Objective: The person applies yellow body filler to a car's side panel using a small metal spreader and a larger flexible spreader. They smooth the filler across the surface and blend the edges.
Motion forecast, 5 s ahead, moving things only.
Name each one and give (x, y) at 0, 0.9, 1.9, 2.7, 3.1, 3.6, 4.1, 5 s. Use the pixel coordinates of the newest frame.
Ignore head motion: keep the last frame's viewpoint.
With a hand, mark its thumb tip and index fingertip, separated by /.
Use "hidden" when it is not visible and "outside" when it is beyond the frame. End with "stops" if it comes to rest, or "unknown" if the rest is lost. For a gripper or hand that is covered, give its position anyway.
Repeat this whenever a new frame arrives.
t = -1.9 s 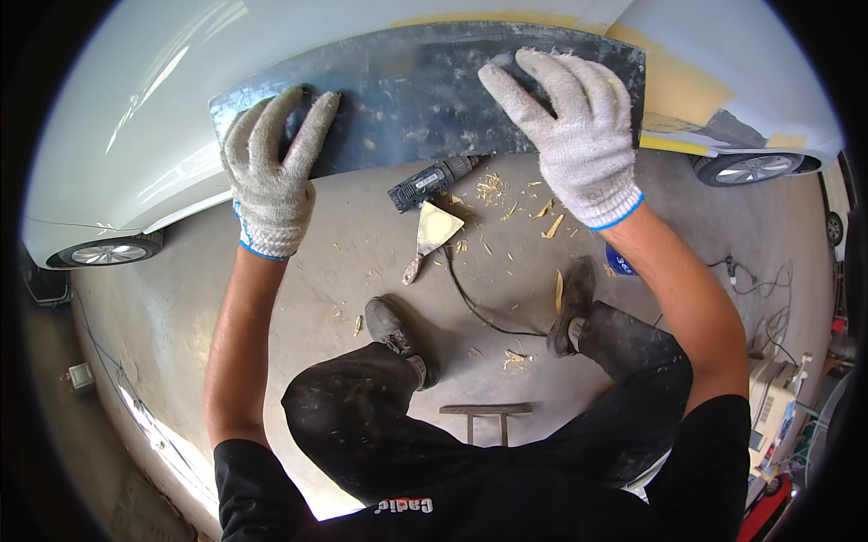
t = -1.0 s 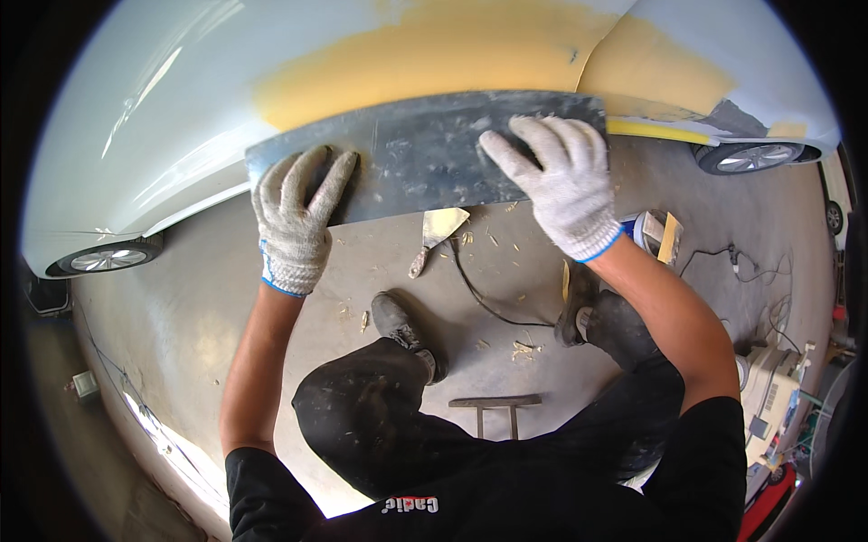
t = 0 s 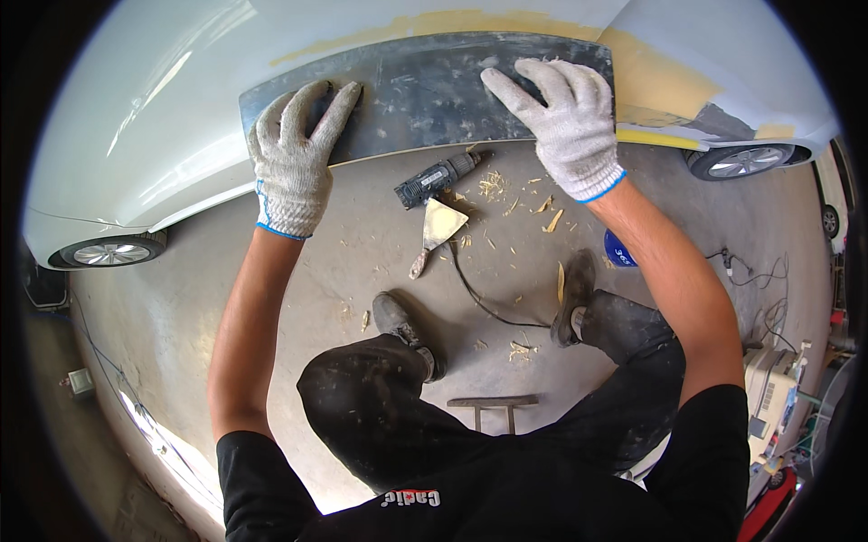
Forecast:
large dark flexible spreader: (426, 92) (441, 120) (436, 91) (439, 74) (429, 131) (428, 85) (425, 121) (431, 78)
left hand: (315, 139)/(353, 85) (319, 165)/(365, 110) (313, 135)/(365, 77) (312, 126)/(370, 62) (341, 168)/(378, 128) (306, 138)/(359, 77) (332, 157)/(380, 118) (322, 116)/(373, 68)
right hand: (532, 106)/(487, 75) (542, 141)/(499, 110) (548, 107)/(501, 72) (550, 90)/(504, 59) (514, 135)/(474, 118) (551, 111)/(505, 76) (513, 127)/(476, 112) (546, 90)/(501, 63)

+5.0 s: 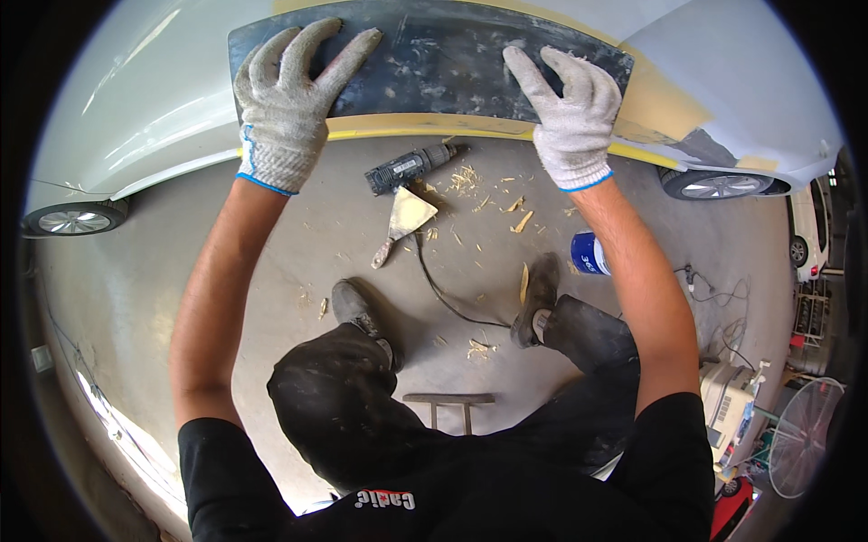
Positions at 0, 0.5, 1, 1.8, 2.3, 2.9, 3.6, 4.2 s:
large dark flexible spreader: (434, 58) (433, 65) (409, 131) (417, 173) (443, 70) (417, 111) (435, 55) (408, 121)
left hand: (312, 83)/(377, 38) (317, 87)/(379, 40) (320, 157)/(369, 120) (311, 199)/(345, 159) (294, 106)/(362, 50) (309, 133)/(359, 103) (296, 75)/(363, 35) (301, 145)/(352, 113)
right hand: (547, 90)/(509, 55) (546, 89)/(511, 55) (511, 150)/(471, 122) (513, 199)/(478, 169) (561, 113)/(526, 74) (480, 123)/(478, 107) (552, 85)/(513, 54) (491, 137)/(474, 118)

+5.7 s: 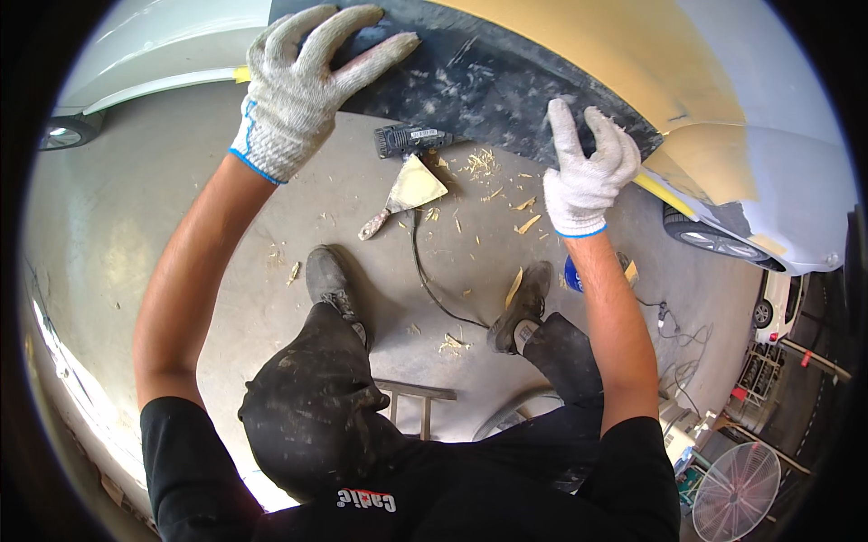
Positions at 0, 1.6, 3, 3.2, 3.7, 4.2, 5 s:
large dark flexible spreader: (475, 79) (497, 51) (459, 285) (382, 365) (365, 250) (545, 290) (534, 254)
left hand: (317, 69)/(409, 42) (335, 25)/outside (183, 293)/(262, 244) (152, 404)/(189, 379) (218, 285)/(260, 240) (439, 245)/(501, 238) (370, 265)/(461, 217)
right hand: (569, 144)/(552, 103) (607, 137)/(589, 86) (558, 314)/(540, 276) (514, 354)/(497, 322) (503, 272)/(466, 243) (601, 369)/(601, 332) (601, 280)/(592, 251)

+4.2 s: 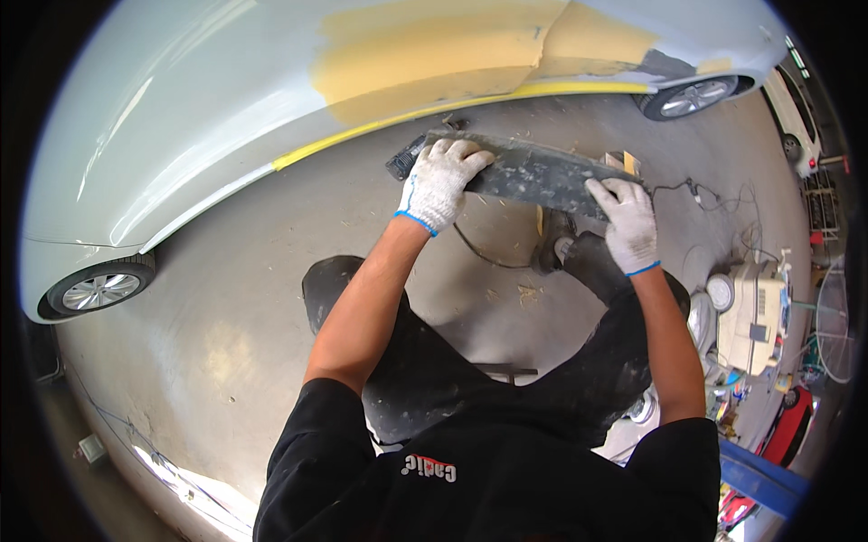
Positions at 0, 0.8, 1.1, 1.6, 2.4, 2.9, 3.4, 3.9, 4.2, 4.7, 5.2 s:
large dark flexible spreader: (534, 175) (509, 155) (465, 172) (467, 193) (485, 123) (482, 110) (493, 62) (479, 86) (482, 121) (503, 59) (473, 103)
left hand: (459, 185)/(488, 159) (423, 196)/(455, 151) (405, 230)/(417, 187) (416, 226)/(426, 195) (380, 148)/(425, 121) (399, 145)/(447, 115) (391, 93)/(447, 62) (397, 107)/(437, 93) (396, 157)/(436, 128) (373, 91)/(439, 53) (381, 142)/(433, 102)
right hand: (614, 209)/(592, 183) (573, 156)/(550, 139) (518, 161)/(497, 151) (518, 189)/(503, 177) (587, 159)/(560, 123) (589, 138)/(567, 103) (585, 82)/(556, 59) (528, 89)/(522, 82) (538, 125)/(524, 114) (583, 84)/(553, 52) (553, 108)/(524, 90)

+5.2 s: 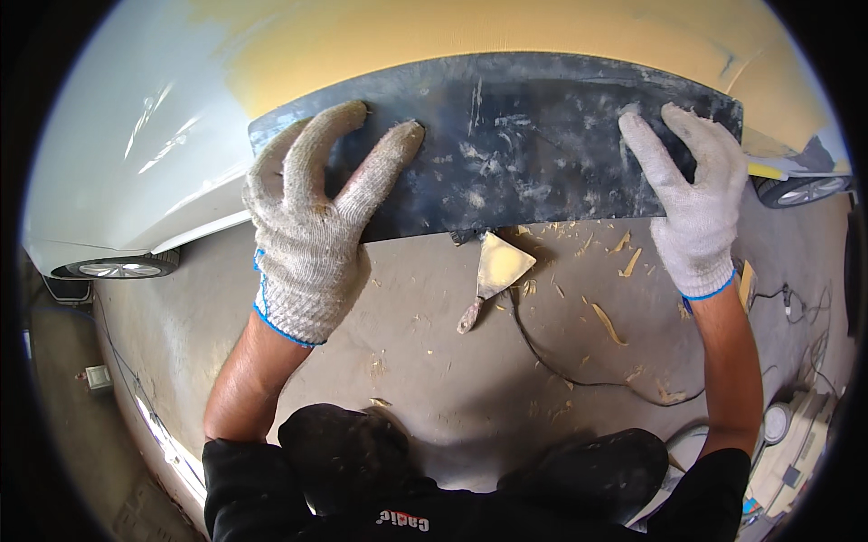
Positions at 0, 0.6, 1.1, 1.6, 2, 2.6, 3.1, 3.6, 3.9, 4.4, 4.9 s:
large dark flexible spreader: (509, 140) (571, 56) (519, 81) (513, 193) (541, 172) (544, 28) (516, 108) (547, 121) (539, 13) (502, 97) (495, 210)
left hand: (329, 207)/(415, 134) (287, 135)/(396, 30) (312, 149)/(401, 74) (348, 248)/(422, 184) (308, 235)/(397, 152) (286, 99)/(374, 7) (326, 178)/(419, 110) (291, 208)/(388, 111) (253, 105)/outside (318, 151)/(387, 88) (346, 257)/(413, 200)
right hand: (669, 168)/(621, 121) (733, 146)/(693, 72) (682, 117)/(655, 61) (665, 212)/(615, 166) (696, 209)/(663, 153) (733, 118)/(686, 30) (662, 136)/(621, 99) (727, 199)/(685, 119) (745, 132)/(698, 27) (693, 142)/(634, 78) (632, 226)/(594, 186)

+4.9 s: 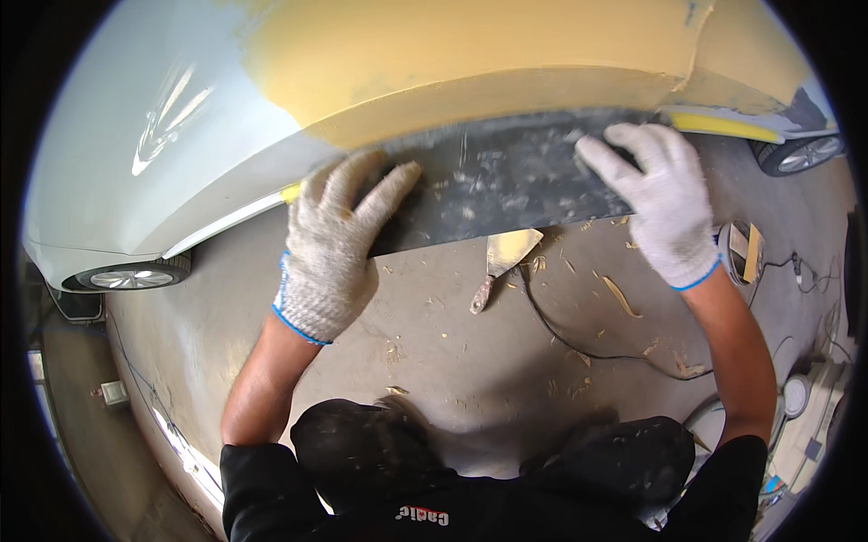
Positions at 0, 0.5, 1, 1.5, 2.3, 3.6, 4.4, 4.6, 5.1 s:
large dark flexible spreader: (495, 173) (524, 198) (531, 149) (526, 141) (515, 138) (515, 128) (511, 156) (511, 159) (488, 113)
left hand: (355, 231)/(416, 169) (368, 258)/(420, 211) (361, 221)/(419, 176) (363, 212)/(417, 166) (374, 197)/(427, 158) (359, 206)/(420, 156) (388, 207)/(437, 178) (374, 222)/(433, 184) (379, 154)/(430, 139)
right hand: (630, 182)/(588, 146) (619, 219)/(598, 187) (621, 170)/(601, 147) (613, 164)/(589, 140) (616, 152)/(590, 132) (607, 148)/(577, 130) (587, 169)/(564, 154) (606, 171)/(582, 159) (578, 121)/(565, 113)

